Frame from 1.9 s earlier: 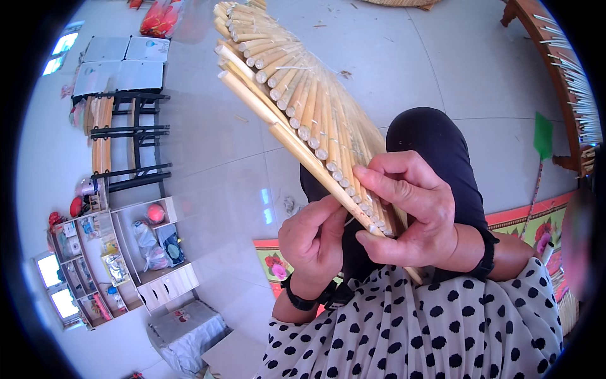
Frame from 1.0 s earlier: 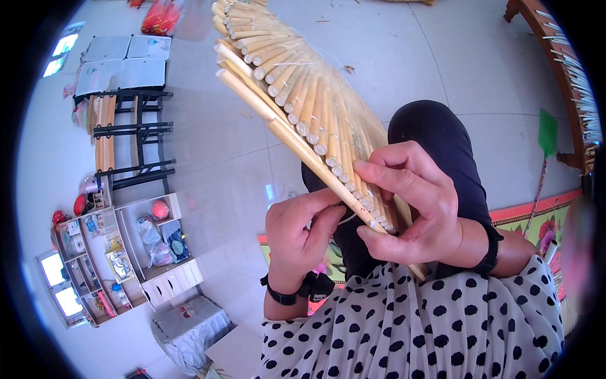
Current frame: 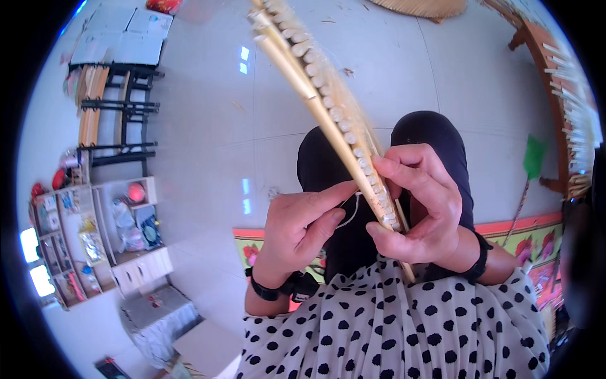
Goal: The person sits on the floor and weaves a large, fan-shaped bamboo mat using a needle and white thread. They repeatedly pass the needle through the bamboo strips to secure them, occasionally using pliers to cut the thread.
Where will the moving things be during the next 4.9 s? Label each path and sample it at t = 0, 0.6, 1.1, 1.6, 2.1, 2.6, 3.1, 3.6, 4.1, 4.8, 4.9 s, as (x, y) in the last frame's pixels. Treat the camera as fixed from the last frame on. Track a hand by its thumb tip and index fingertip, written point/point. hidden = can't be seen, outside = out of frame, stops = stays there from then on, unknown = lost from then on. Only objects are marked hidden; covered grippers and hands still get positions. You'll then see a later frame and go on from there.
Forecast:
round woven bamboo mat: (333, 116) (360, 117) (379, 115) (400, 116) (415, 121) (402, 119) (372, 122) (346, 114) (324, 123) (305, 132) (307, 128)
metal needle with white thread: (354, 201) (377, 181) (305, 164) (247, 167) (223, 171) (209, 169) (217, 153) (303, 217) (339, 242) (313, 236) (310, 234)
left hand: (338, 211)/(353, 182) (345, 211)/(364, 180) (300, 194)/(300, 157) (251, 194)/(243, 157) (231, 194)/(229, 159) (220, 192)/(222, 163) (227, 188)/(229, 174) (283, 219)/(282, 222) (325, 237)/(325, 236) (317, 265)/(314, 259) (315, 260)/(314, 255)
right hand: (375, 221)/(378, 161) (403, 214)/(404, 145) (422, 203)/(430, 133) (450, 189)/(446, 133) (447, 185)/(446, 134) (438, 192)/(439, 142) (423, 196)/(425, 146) (399, 191)/(406, 146) (357, 211)/(362, 161) (341, 234)/(335, 176) (343, 234)/(338, 174)

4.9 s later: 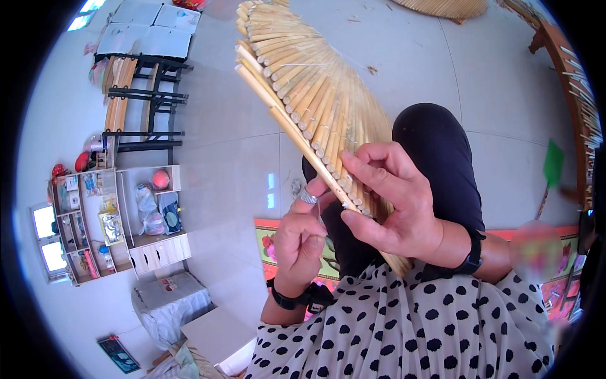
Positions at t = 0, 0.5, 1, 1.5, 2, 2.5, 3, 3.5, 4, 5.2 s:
round woven bamboo mat: (320, 112) (354, 126) (371, 104) (371, 99) (364, 102) (333, 120) (304, 123) (303, 123) (306, 133) (361, 115)
metal needle with white thread: (319, 210) (336, 172) (365, 167) (365, 168) (368, 169) (329, 182) (312, 190) (310, 191) (313, 189) hidden
left hand: (321, 235)/(321, 231) (323, 192)/(320, 194) (348, 182)/(347, 180) (351, 187)/(352, 179) (353, 187)/(354, 180) (307, 195)/(313, 192) (295, 203)/(298, 194) (293, 201)/(295, 194) (293, 203)/(297, 199) unknown
right hand: (351, 214)/(346, 154) (385, 196)/(385, 129) (418, 187)/(418, 122) (419, 188)/(419, 124) (409, 189)/(416, 125) (371, 201)/(362, 138) (340, 213)/(331, 155) (340, 215)/(330, 156) (344, 205)/(335, 154) (326, 210)/(332, 163)

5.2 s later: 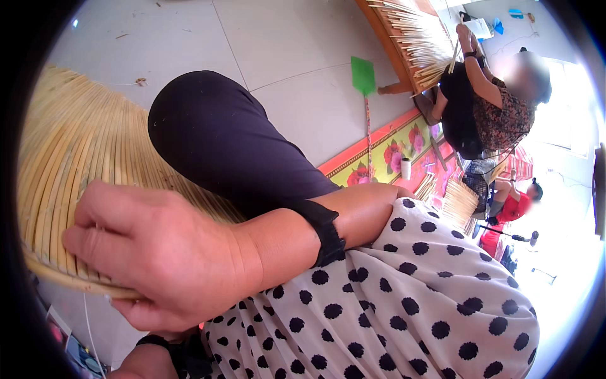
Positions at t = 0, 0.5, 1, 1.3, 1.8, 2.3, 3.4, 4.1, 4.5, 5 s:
round woven bamboo mat: (85, 156) (91, 160) (41, 191) (61, 204) (66, 169) (70, 166) (53, 184) (44, 193) (41, 200) (44, 193)
metal needle with white thread: hidden hidden outside (81, 308) (96, 252) hidden (95, 255) (101, 274) (102, 279) (106, 284)
right hand: (128, 301)/(85, 249) (132, 334)/(80, 271) (128, 341)/(61, 282) (139, 276)/(79, 216) (149, 239)/(101, 159) (153, 231)/(102, 156) (145, 255)/(79, 203) (133, 281)/(77, 223) (127, 281)/(73, 228) (129, 287)/(72, 226)

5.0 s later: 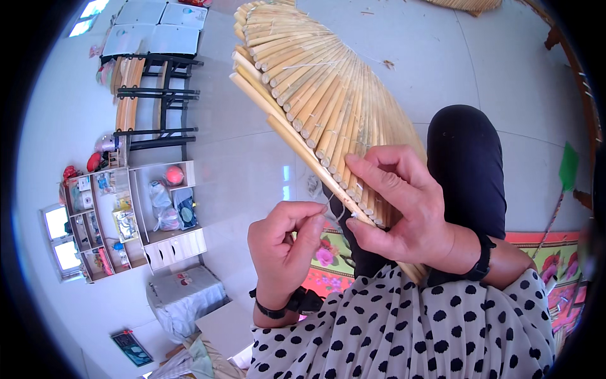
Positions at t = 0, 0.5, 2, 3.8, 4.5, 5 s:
round woven bamboo mat: (331, 118) (336, 116) (335, 123) (305, 148) (319, 130) (337, 46)
metal needle with white thread: (330, 202) (330, 204) (335, 204) (321, 198) (309, 68) (342, 70)
left hand: (316, 216)/(318, 209) (316, 217)/(316, 211) (318, 199)/(321, 196) (246, 142)/(247, 110) (269, 96)/(256, 93) (283, 73)/(271, 86)
right hand: (358, 219)/(355, 158) (357, 219)/(351, 163) (359, 214)/(354, 166) (346, 199)/(333, 158) (429, 59)/(412, 17) (299, 87)/(309, 58)

